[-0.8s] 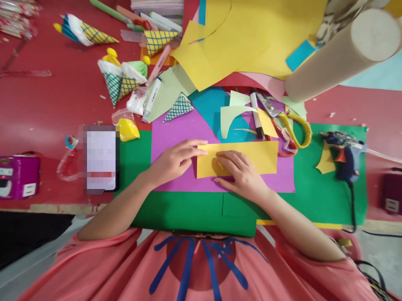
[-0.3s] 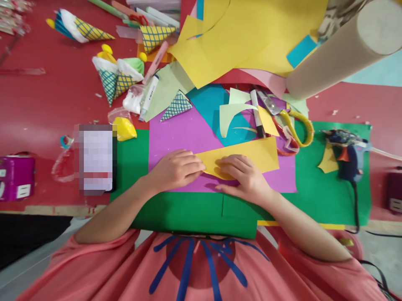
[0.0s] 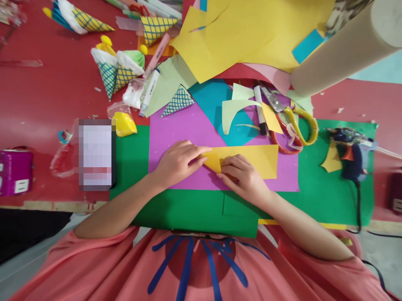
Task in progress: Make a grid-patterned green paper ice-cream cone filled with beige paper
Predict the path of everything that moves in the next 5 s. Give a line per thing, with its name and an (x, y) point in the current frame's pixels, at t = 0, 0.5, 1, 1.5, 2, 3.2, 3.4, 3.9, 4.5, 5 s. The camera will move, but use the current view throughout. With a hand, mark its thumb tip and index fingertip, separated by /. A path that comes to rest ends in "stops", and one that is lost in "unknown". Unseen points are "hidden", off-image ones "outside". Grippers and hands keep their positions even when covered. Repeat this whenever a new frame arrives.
left hand: (205, 158)/(209, 151) (218, 183)/(224, 163) (218, 182)/(223, 159) (219, 182)/(222, 157) (218, 181)/(222, 157) (217, 181)/(220, 157) (210, 178)/(215, 158) (194, 171)/(199, 153) (195, 170)/(200, 153) (196, 173)/(209, 161)
right hand: (219, 175)/(219, 175) (225, 171)/(226, 174) (232, 163)/(224, 155) (231, 162)/(224, 150) stops

